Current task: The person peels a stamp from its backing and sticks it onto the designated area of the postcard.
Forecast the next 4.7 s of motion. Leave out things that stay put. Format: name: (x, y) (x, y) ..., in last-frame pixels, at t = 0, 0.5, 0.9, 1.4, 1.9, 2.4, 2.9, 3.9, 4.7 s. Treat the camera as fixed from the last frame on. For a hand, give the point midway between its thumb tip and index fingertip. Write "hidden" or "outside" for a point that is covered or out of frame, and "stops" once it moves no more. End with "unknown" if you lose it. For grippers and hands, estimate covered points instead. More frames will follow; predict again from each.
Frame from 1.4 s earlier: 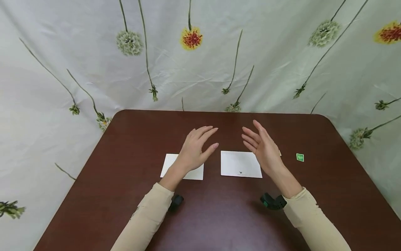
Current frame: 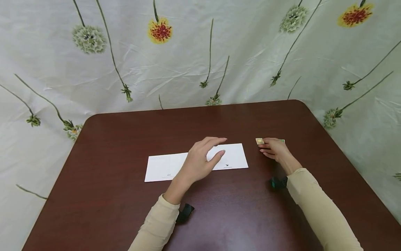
yellow stamp: (259, 141) (258, 141) (260, 140) (265, 137) (248, 140) (225, 148) (210, 143) (190, 137) (195, 141)
left hand: (217, 145) (216, 146) (214, 145) (215, 146) (214, 147) (209, 147) (198, 145) (178, 139) (186, 141)
right hand: (256, 139) (252, 140) (254, 139) (257, 135) (239, 139) (215, 147) (200, 143) (188, 140) (193, 139)

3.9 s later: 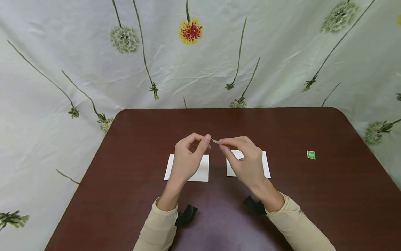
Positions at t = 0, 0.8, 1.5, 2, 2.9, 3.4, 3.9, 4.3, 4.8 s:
left hand: (202, 141) (210, 144) (211, 144) (211, 144) (211, 145) (212, 144) (211, 139) (213, 141) (214, 143)
right hand: (212, 144) (217, 143) (219, 141) (220, 141) (220, 142) (217, 145) (218, 144) (218, 145) (221, 142)

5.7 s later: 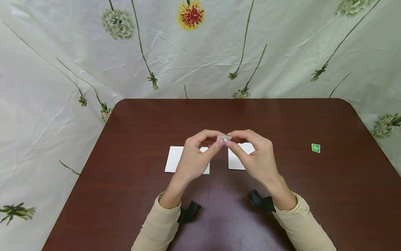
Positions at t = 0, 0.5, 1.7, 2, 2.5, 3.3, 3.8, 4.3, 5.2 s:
yellow stamp: (224, 139) (226, 141) (226, 137) (227, 134) (225, 134) (227, 135) (229, 131) (235, 125) (234, 130)
white stamp backing paper: (224, 139) (226, 141) (226, 138) hidden hidden (227, 137) (226, 136) (222, 131) (168, 122)
left hand: (216, 140) (217, 141) (218, 141) (219, 142) (218, 139) (218, 140) (216, 140) (210, 137) (159, 126)
right hand: (219, 140) (223, 141) (222, 138) (223, 137) (221, 137) (220, 135) (223, 129) (230, 124) (227, 126)

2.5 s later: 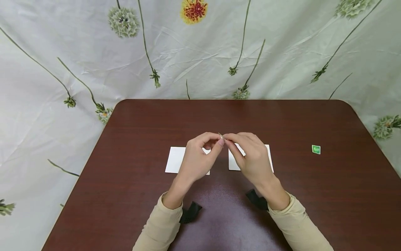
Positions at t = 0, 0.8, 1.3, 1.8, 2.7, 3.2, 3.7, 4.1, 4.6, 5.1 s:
yellow stamp: (222, 137) (224, 137) (226, 134) (233, 128) (231, 132) (229, 133) stops
white stamp backing paper: hidden (223, 139) (223, 139) (219, 134) (167, 123) (147, 132) (140, 136) (136, 137) stops
left hand: (215, 141) (215, 142) (213, 142) (207, 139) (159, 127) (140, 135) (134, 139) (128, 139) (139, 119) (188, 129)
right hand: (217, 139) (217, 137) (221, 132) (227, 126) (225, 128) (223, 130) stops

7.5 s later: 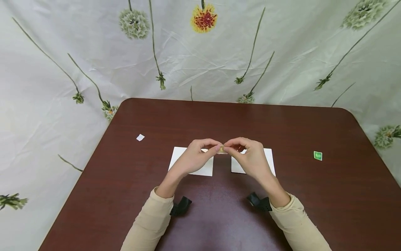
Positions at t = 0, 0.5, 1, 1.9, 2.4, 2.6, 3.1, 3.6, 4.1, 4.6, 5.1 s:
yellow stamp: (222, 149) (221, 149) (215, 148) (208, 154) stops
left hand: (214, 148) (204, 148) (194, 156) (196, 163) (196, 164) unknown
right hand: (217, 148) (214, 146) (208, 147) (199, 152) (199, 152) (199, 152) (199, 152) (200, 152) (200, 152) (196, 142) (196, 143)

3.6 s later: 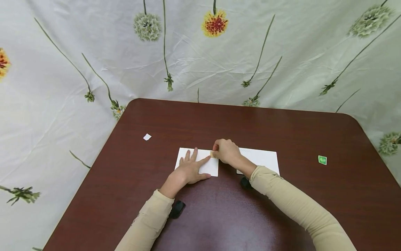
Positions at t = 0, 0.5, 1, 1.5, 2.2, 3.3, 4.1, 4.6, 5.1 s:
right hand: (206, 153) (206, 153) (202, 143) (202, 144) (203, 145) (232, 121) (282, 116) (333, 126) (335, 150)

